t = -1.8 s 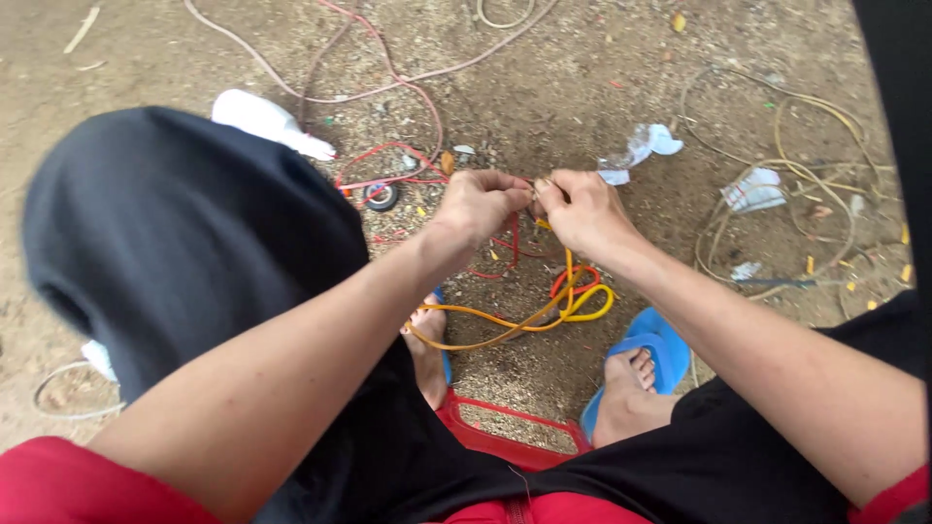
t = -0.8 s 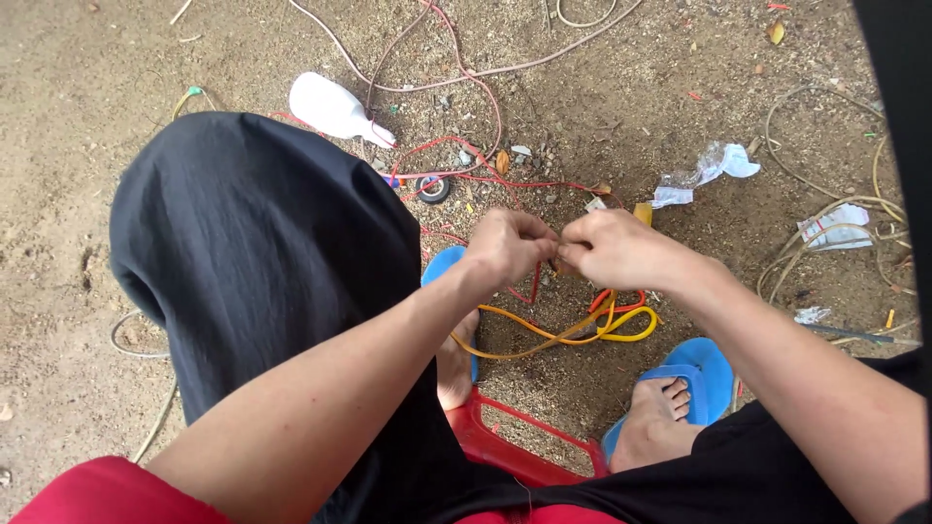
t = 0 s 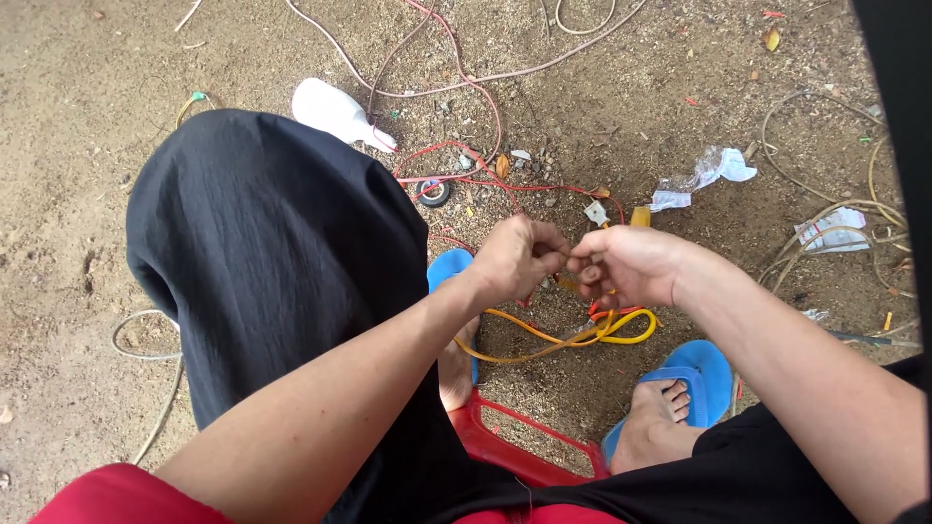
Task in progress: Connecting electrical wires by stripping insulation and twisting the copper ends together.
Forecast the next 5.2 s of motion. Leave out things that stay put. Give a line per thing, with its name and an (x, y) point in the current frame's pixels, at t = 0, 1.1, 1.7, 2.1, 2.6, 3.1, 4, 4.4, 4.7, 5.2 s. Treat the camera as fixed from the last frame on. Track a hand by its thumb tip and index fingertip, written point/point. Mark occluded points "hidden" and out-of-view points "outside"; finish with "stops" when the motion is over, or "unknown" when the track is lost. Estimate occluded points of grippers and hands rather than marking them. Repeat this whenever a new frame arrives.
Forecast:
yellow cable with white plug: (568, 341) (635, 325) (643, 337) (605, 319) (600, 325) (594, 329) (602, 324) (617, 327) (623, 329) (628, 323)
thin red wire: (524, 301) (579, 265) (600, 262) (584, 255) (596, 266) (591, 272) (591, 266) stops
left hand: (561, 259)/(570, 258) (614, 230)/(614, 226) (639, 230)/(638, 225) (637, 231)/(654, 225) (643, 245)/(662, 233) (628, 243)/(641, 241) (631, 240)/(656, 228) (627, 244)/(638, 241) (624, 240)/(632, 235) (632, 241)/(637, 221)
right hand: (573, 256)/(571, 271) (635, 240)/(626, 223) (667, 230)/(662, 233) (653, 235)/(651, 238) (654, 249)/(641, 258) (634, 246)/(634, 253) (643, 240)/(635, 253) (661, 246)/(655, 235) (654, 243)/(650, 233) (649, 227)/(647, 225)

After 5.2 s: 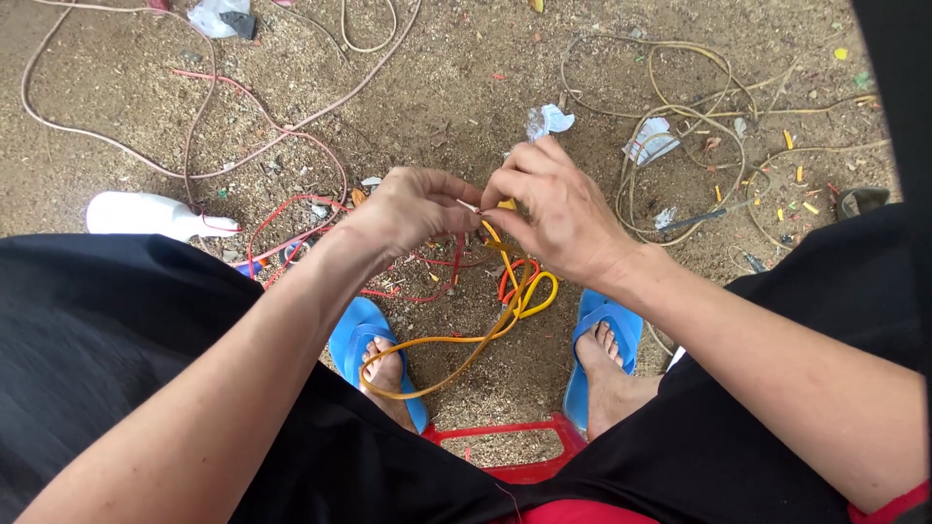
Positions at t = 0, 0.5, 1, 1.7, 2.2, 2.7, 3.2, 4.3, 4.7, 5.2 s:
yellow cable with white plug: (511, 306) (508, 315) (503, 306) (496, 308) (504, 302) (507, 305) (496, 301) (485, 300) (483, 301) (478, 308)
left hand: (483, 227)/(481, 206) (478, 235)/(502, 204) (481, 232)/(498, 197) (477, 204)/(487, 190) (473, 203)/(480, 204) (486, 194)/(485, 198) (480, 199)/(480, 188) (471, 185)/(465, 186) (474, 196)/(473, 199) (479, 187)/(476, 179)
right hand: (487, 209)/(484, 209) (493, 235)/(495, 235) (494, 224)/(495, 215) (495, 207)/(496, 210) (502, 201)/(491, 175) (502, 192)/(495, 193) (498, 188)/(499, 196) (481, 181)/(489, 194) stops

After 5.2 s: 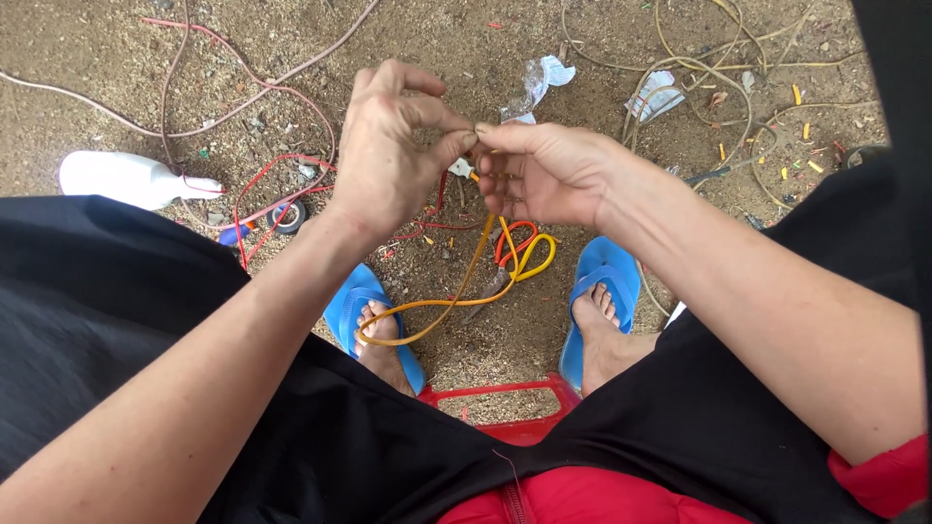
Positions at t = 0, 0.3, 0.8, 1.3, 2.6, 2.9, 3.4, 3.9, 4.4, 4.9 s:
left hand: (472, 138)/(469, 128) (476, 143)/(475, 134) (468, 155)/(473, 158) (458, 132)/(461, 136) (454, 156)/(452, 158) (459, 158)/(460, 163) (470, 157)/(462, 163) (463, 161)/(466, 157) (466, 162)/(471, 160) (473, 161)/(475, 161)
right hand: (473, 136)/(480, 149) (477, 147)/(485, 149) (480, 159)/(478, 163) (480, 115)/(478, 148) (474, 154)/(474, 131) (474, 161)/(473, 139) (478, 160)/(482, 132) (476, 151)/(478, 99) (477, 161)/(471, 117) (481, 151)/(487, 136)

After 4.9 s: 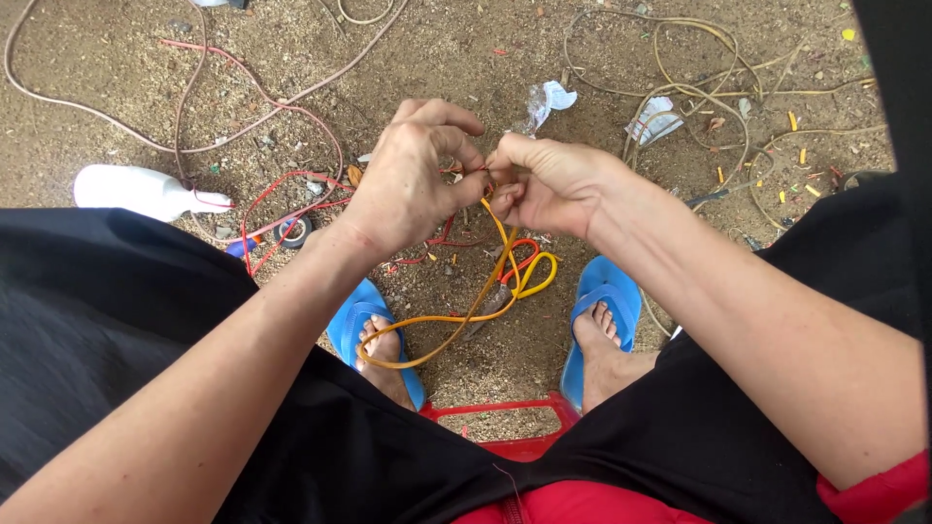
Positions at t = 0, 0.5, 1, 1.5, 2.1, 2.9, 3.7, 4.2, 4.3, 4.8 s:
left hand: (478, 180)/(480, 180) (480, 169)/(479, 167) (483, 186)/(477, 176) (463, 179)/(464, 173) (462, 191)/(465, 188) (468, 201)/(471, 199) (467, 194)/(464, 188) (480, 179)/(475, 181) (473, 183)/(467, 180) (466, 177)/(466, 179)
right hand: (485, 170)/(491, 156) (489, 164)/(496, 136) (481, 171)/(492, 138) (476, 166)/(482, 137) (478, 184)/(488, 159) (467, 186)/(484, 166) (471, 180)/(475, 168) (466, 206)/(468, 193) (464, 206)/(463, 196) (464, 206)/(462, 202)

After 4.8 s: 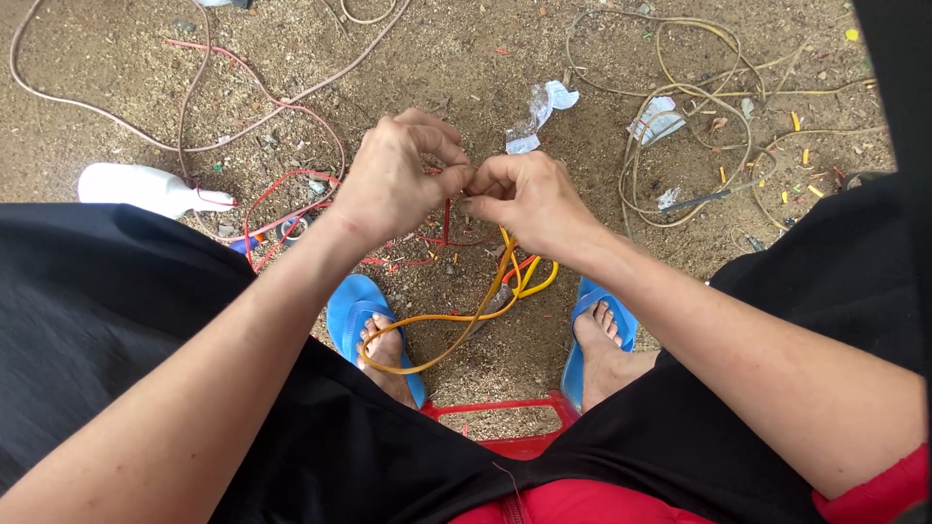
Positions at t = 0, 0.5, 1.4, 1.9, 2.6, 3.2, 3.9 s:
thin red wire: (446, 224) (449, 231) (435, 154) (404, 168) (430, 172) (424, 175) (419, 187)
left hand: (467, 174)/(467, 176) (464, 192)/(465, 193) (432, 100)/(431, 84) (426, 132)/(434, 121) (443, 118)/(447, 110) (458, 118)/(457, 111) (452, 136)/(456, 118)
right hand: (466, 203)/(463, 199) (475, 214)/(469, 209) (457, 161)/(471, 153) (464, 159)/(475, 145) (464, 135)/(466, 135) (461, 141)/(467, 141) (458, 141)/(464, 138)

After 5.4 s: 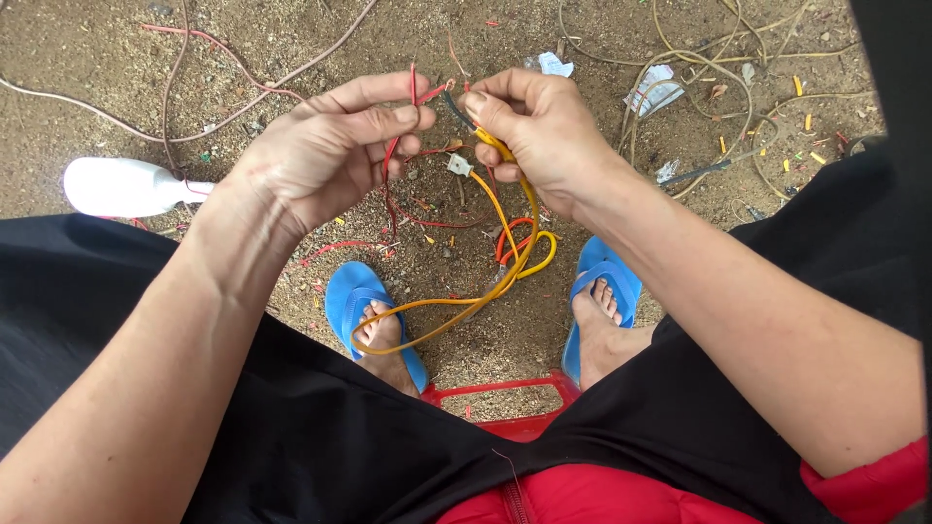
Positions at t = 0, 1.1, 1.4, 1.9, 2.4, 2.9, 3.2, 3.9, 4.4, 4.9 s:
thin red wire: (386, 169) (353, 181) (356, 185) (364, 183) (392, 181) (420, 183) (426, 188) (423, 192) (398, 193) (390, 224)
left hand: (416, 116)/(422, 84) (401, 99)/(406, 85) (401, 117)/(413, 93) (383, 148)/(423, 123) (429, 128)/(431, 118) (437, 130)/(438, 126) (449, 137)/(447, 125) (454, 137)/(452, 134) (440, 127)/(444, 127) (437, 143)/(443, 143)
right hand: (462, 105)/(468, 106) (461, 121)/(448, 85) (456, 123)/(450, 104) (455, 137)/(443, 114) (455, 152)/(437, 117) (450, 162)/(441, 120) (452, 163)/(447, 122) (450, 161)/(453, 122) (479, 110)/(441, 86) (447, 138)/(445, 122)

